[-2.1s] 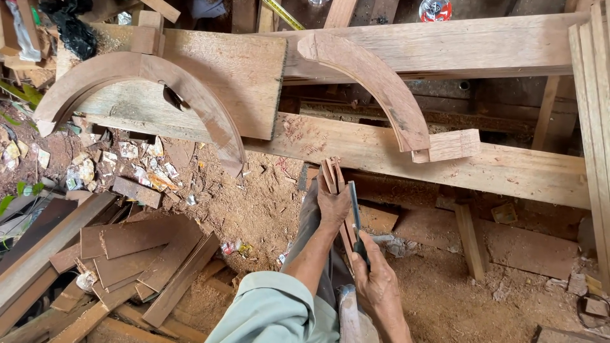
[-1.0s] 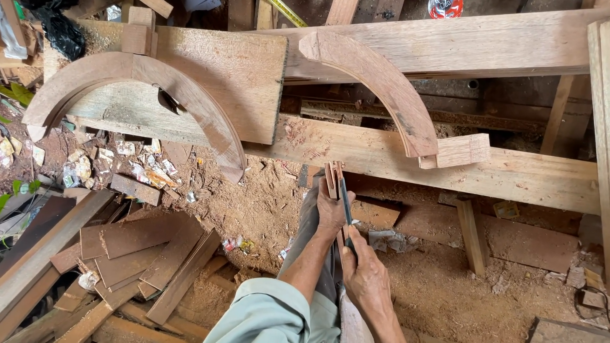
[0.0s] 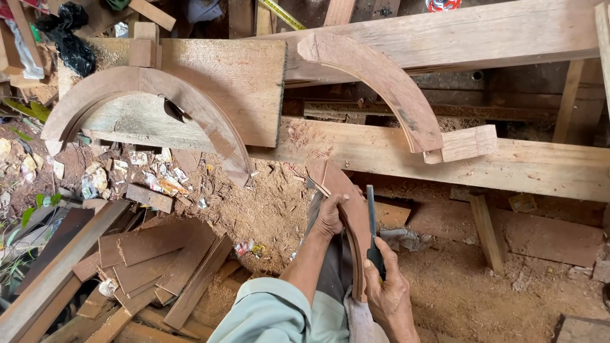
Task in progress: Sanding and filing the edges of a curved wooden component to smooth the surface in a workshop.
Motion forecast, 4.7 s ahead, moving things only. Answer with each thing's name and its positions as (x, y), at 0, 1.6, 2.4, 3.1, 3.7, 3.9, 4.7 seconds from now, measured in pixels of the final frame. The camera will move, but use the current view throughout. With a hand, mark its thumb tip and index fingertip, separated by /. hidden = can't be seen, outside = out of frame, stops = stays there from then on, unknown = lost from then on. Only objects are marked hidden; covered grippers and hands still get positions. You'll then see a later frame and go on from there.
curved grooved wooden piece: (357, 225) (345, 231) (346, 229) (340, 242) (339, 243) (339, 244) (348, 234)
metal file with black and yellow handle: (373, 238) (359, 211) (347, 194) (381, 262) (375, 254) (371, 253) (379, 262)
left hand: (347, 197)/(356, 192) (350, 188)/(323, 176) (352, 188)/(326, 174) (357, 199)/(327, 177) (354, 201)/(331, 182) (360, 190)/(328, 177) (355, 191)/(325, 184)
right hand: (368, 263)/(376, 238) (355, 228)/(361, 206) (349, 210)/(351, 189) (382, 270)/(382, 247) (377, 264)/(376, 240) (372, 265)/(372, 239) (381, 268)/(381, 250)

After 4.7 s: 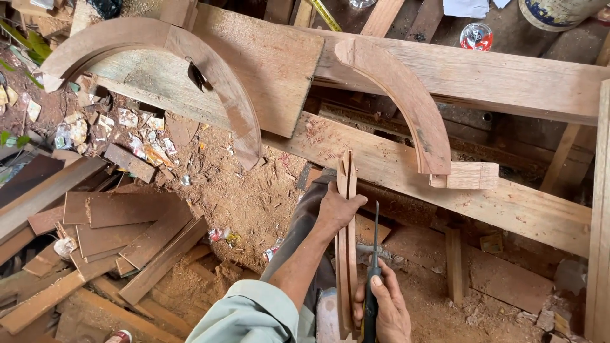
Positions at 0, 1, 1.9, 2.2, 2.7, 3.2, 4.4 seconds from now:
metal file with black and yellow handle: (374, 270) (366, 262) (369, 251) (371, 249) stops
left hand: (363, 197)/(332, 185) (367, 187)/(333, 171) (362, 187)/(334, 173) (356, 196)/(322, 181) (353, 198)/(320, 182) (361, 186)/(333, 174) (362, 201)/(350, 180)
right hand: (376, 275)/(376, 259) (367, 256)/(370, 235) (370, 246)/(370, 225) (372, 244)/(371, 222) (371, 243)/(370, 221) (367, 240)/(368, 220) (362, 250)/(364, 226)

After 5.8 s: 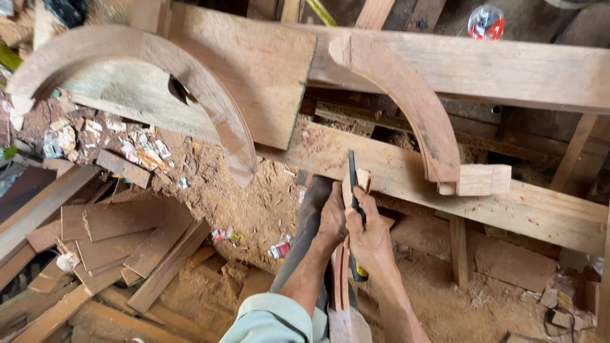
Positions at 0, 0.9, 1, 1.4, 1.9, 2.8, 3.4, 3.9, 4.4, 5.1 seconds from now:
curved grooved wooden piece: (342, 244) (343, 242) (342, 244) (339, 247) (343, 245) (352, 244) stops
metal file with black and yellow handle: (357, 212) (384, 240) (405, 260) (410, 297) (384, 283) (384, 283) (387, 273) (387, 276) stops
left hand: (360, 206)/(349, 189) (368, 206)/(349, 189) (364, 205)/(348, 190) (365, 209)/(349, 190) (369, 206)/(348, 183) stops
right hand: (355, 212)/(357, 193) (381, 242)/(390, 217) (399, 263)/(414, 237) (408, 297)/(420, 275) (387, 280)/(388, 256) (383, 280)/(387, 253) (388, 269)/(387, 245) (388, 271)/(387, 245) (384, 269)/(385, 243) (387, 273)/(386, 250)

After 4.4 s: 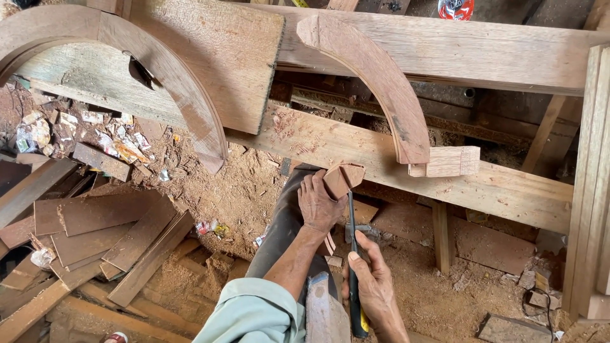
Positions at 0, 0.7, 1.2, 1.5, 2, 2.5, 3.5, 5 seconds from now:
curved grooved wooden piece: (330, 234) (328, 236) (325, 238) (324, 238) (323, 239) (322, 239) (326, 239) (313, 230)
metal file with black and yellow handle: (355, 261) (355, 265) (353, 263) (354, 261) (349, 260) (353, 262) (347, 250) (335, 227)
right hand: (353, 255)/(355, 230) (356, 258)/(356, 237) (353, 257)/(354, 234) (353, 256)/(353, 233) (349, 254)/(351, 232) (353, 255)/(353, 233) (347, 246)/(350, 226) (336, 234)/(337, 212)

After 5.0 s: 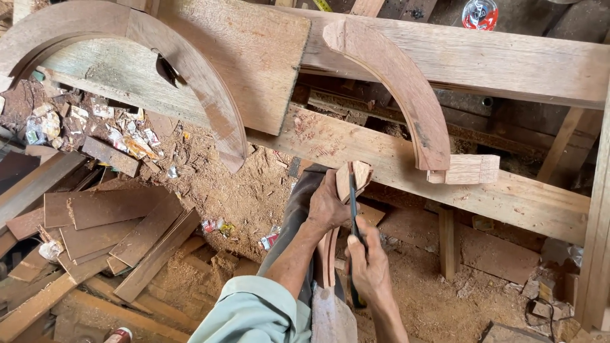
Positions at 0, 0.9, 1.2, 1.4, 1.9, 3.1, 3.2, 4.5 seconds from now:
curved grooved wooden piece: (330, 234) (347, 227) (342, 230) (333, 228) (332, 230) (333, 225) (331, 229) (328, 229)
metal file with black and yellow handle: (355, 232) (365, 261) (363, 262) (359, 259) (357, 253) (366, 214) (366, 227) (348, 242)
left hand: (357, 203)/(343, 177) (343, 207)/(356, 196) (348, 204)/(350, 189) (353, 199)/(344, 181) (353, 191)/(344, 178) (351, 200)/(343, 173) (350, 200)/(344, 170) (347, 200)/(334, 164)
right hand: (356, 240)/(356, 218) (360, 266)/(368, 242) (359, 265)/(365, 242) (355, 264)/(361, 239) (351, 259)/(357, 234) (359, 222)/(370, 202) (362, 231)/(371, 209) (343, 250)/(349, 225)

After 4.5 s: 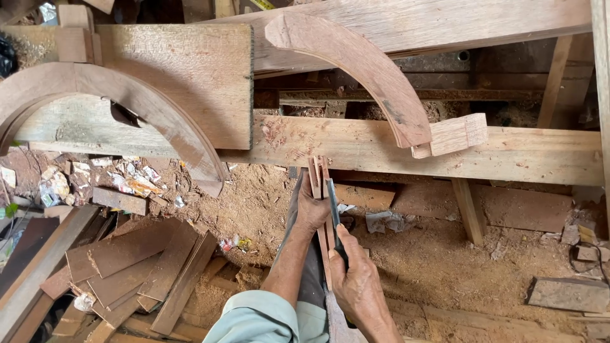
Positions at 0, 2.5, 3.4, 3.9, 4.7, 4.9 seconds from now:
curved grooved wooden piece: (325, 231) outside outside outside (337, 245) (332, 240)
metal file with black and yellow handle: (339, 244) outside hidden hidden (361, 263) (345, 250)
left hand: (338, 197)/(316, 163) outside outside outside (349, 191)/(323, 180) (345, 185)/(324, 174)
right hand: (335, 254)/(338, 226) outside unknown

